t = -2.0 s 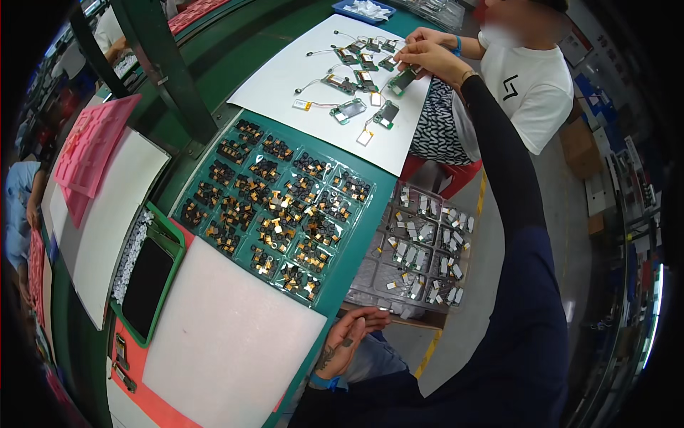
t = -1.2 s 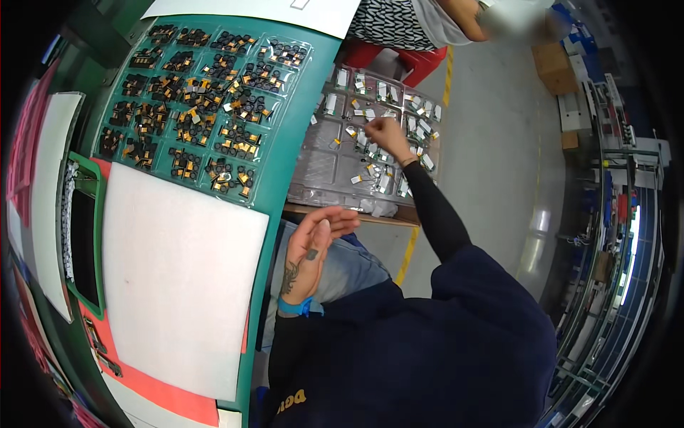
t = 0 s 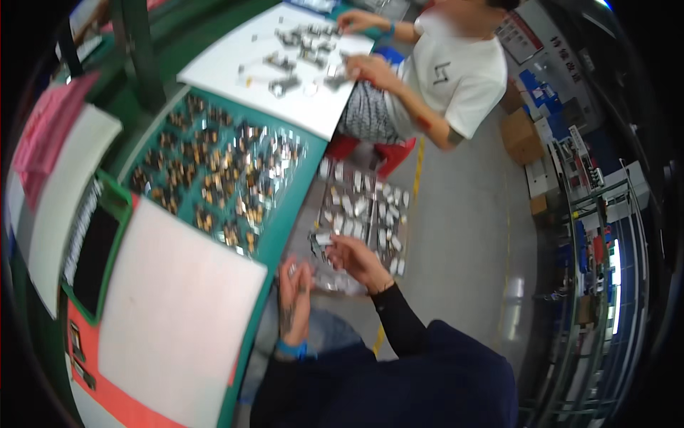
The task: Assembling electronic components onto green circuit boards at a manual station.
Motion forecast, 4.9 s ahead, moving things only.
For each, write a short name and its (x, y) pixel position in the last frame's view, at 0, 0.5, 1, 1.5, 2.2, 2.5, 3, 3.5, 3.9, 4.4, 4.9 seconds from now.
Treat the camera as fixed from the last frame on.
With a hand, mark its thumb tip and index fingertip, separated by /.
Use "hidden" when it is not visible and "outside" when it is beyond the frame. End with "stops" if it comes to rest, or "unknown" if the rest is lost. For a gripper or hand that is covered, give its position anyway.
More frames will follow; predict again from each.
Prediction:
green circuit board with screen and wired battery: (321, 246) (323, 250) (310, 253) (336, 263) (356, 276) (349, 265) (345, 260) (331, 252) (341, 244) (335, 242) (331, 248)
green circuit board with screen and wired battery: (324, 240) (338, 247) (336, 253) (341, 245) (347, 234) (360, 229) (351, 226) (298, 217) (301, 228) stops
left hand: (305, 270)/(296, 255) (336, 267)/(331, 252) (342, 260)/(334, 244) (349, 270)/(338, 251) (369, 289)/(363, 274) (362, 276)/(354, 263) (355, 267)/(347, 257) (343, 256)/(340, 248) (338, 250)/(334, 235) (340, 253)/(334, 233) (337, 255)/(331, 239)
right hand: (337, 238)/(331, 240) (350, 243)/(346, 248) (348, 258)/(343, 263) (337, 267)/(320, 262) (362, 219)/(353, 210) (367, 219)/(362, 209) (360, 216)/(356, 209) (298, 222)/(291, 213) (352, 246)/(349, 232) (349, 256)/(345, 248) (341, 256)/(339, 251)

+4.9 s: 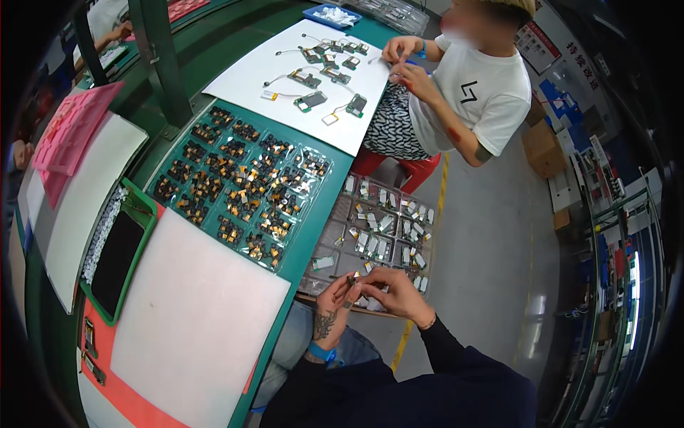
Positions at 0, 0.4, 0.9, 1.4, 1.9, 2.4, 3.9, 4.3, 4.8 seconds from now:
green circuit board with screen and wired battery: (355, 280) (362, 276) (359, 294) (357, 274) (362, 281) (369, 201) (342, 140) (350, 147) (341, 125)
left hand: (360, 286)/(355, 271) (368, 284)/(364, 266) (364, 303)/(359, 284) (338, 270)/(346, 258) (353, 287)/(356, 266) (339, 277)/(353, 268) (338, 277)/(350, 275) (342, 275)/(353, 274) (344, 275)/(355, 275)
right hand: (364, 288)/(362, 283) (371, 287)/(367, 282) (366, 304)/(366, 300) (385, 301)/(383, 301) (378, 280)/(370, 281) (399, 183)/(390, 178) (359, 131)/(366, 130) (367, 127)/(367, 126) (352, 114)/(352, 113)

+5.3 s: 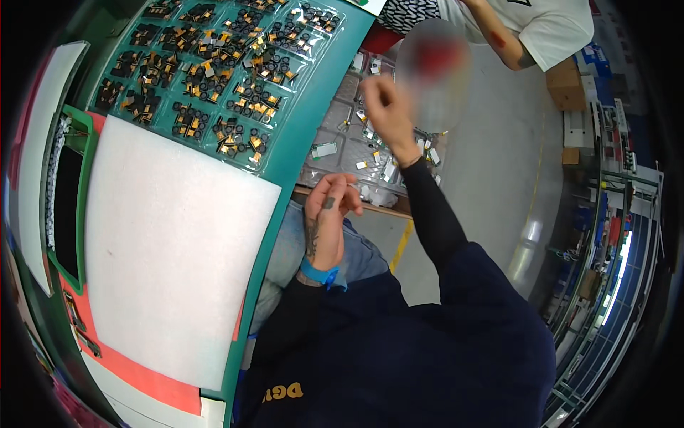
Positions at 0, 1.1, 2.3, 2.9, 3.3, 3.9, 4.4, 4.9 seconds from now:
green circuit board with screen and wired battery: (325, 150) (356, 154) (363, 175) (365, 172) (368, 197) (362, 178) (369, 186) (378, 174)
left hand: (346, 182)/(359, 179) (353, 169)/(358, 153) (367, 185)/(365, 170) (374, 189)/(368, 171) (382, 215)/(375, 191) (349, 172)/(359, 159) (362, 185)/(361, 166) (368, 177)/(374, 163)
right hand: (368, 92)/(363, 92) (375, 164)/(371, 149) (374, 192)/(370, 186) (379, 195)/(375, 189) (385, 212)/(384, 211) (386, 209)/(385, 204) (396, 183)/(382, 194) (404, 165)/(393, 161)

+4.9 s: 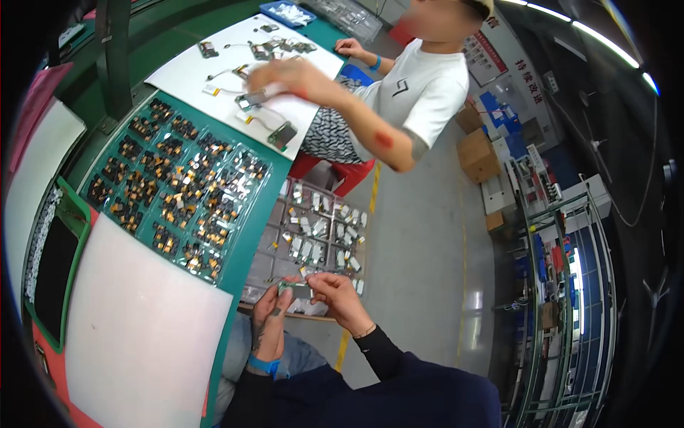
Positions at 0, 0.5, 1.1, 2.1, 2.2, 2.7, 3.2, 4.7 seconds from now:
green circuit board with screen and wired battery: (296, 289) (337, 255) (299, 118) (287, 107) stops
green circuit board with screen and wired battery: hidden hidden hidden hidden hidden (274, 231) (305, 294) (298, 300)
left hand: (285, 291)/(290, 280) (285, 291)/(301, 294) (278, 299)/(291, 300) (292, 290)/(301, 290) (294, 294)/(304, 294) (286, 290)/(287, 281) (305, 296)/(296, 279) (304, 307)/(298, 294)
right hand: (313, 279)/(305, 277) (356, 249)/(351, 243) (308, 98)/(299, 96) (264, 199)/(267, 199) (263, 201)/(266, 201) (290, 230)/(289, 222) (316, 298)/(308, 295) (302, 311)/(302, 309)

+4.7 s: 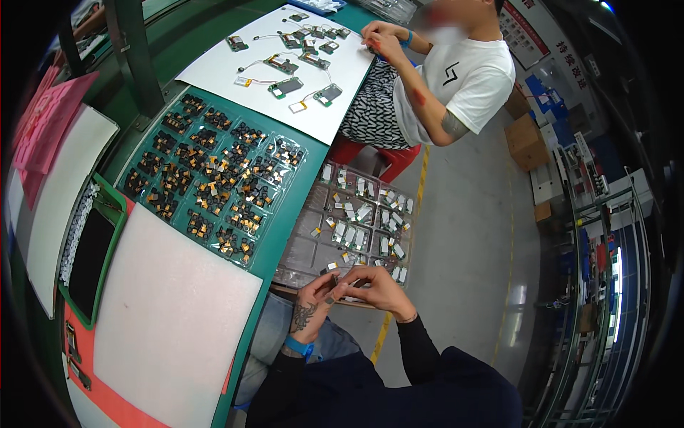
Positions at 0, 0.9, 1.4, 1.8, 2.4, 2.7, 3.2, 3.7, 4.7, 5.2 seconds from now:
green circuit board with screen and wired battery: (339, 282) (321, 253) (333, 272) (340, 130) (304, 136) (304, 136) (304, 136) (304, 136) (304, 136) hidden
green circuit board with screen and wired battery: hidden hidden hidden hidden hidden hidden hidden hidden (328, 231) (338, 273)
left hand: (343, 290)/(339, 277) (316, 256)/(324, 249) (317, 274)/(324, 262) (321, 280)/(331, 275) (321, 289)/(330, 286) (322, 279)/(332, 276) unknown
right hand: (342, 294)/(342, 291) (352, 279)/(345, 282) (352, 260)/(347, 258) (362, 116)/(359, 112) (326, 131)/(334, 127) (344, 189)/(349, 194) (348, 212)/(348, 213) (320, 158)/(324, 163) (342, 220)/(339, 218) (355, 252)/(350, 249)

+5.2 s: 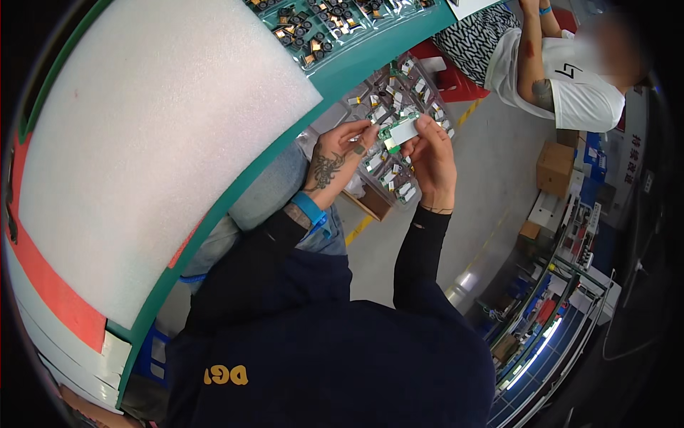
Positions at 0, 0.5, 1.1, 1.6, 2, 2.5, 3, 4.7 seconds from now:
green circuit board with screen and wired battery: (400, 133) (408, 157) (410, 90) (368, 61) (367, 65) (367, 65) (367, 65) hidden
green circuit board with screen and wired battery: (371, 128) (372, 157) (378, 153) (384, 151) (392, 132) (382, 145) (385, 146) (370, 136)
left hand: (373, 131)/(366, 123) (376, 143)/(376, 146) (378, 139)/(377, 144) (382, 142)/(381, 143) (387, 145)/(379, 134) (383, 132)/(382, 124) (384, 131)/(387, 134) (369, 105)/(374, 101)
right hand: (421, 124)/(415, 118) (427, 146)/(422, 139) (425, 88)/(420, 83) (364, 70)/(370, 67) (426, 83)/(410, 89) (397, 153)/(393, 140) (396, 153)/(396, 149) (371, 179)/(369, 176)

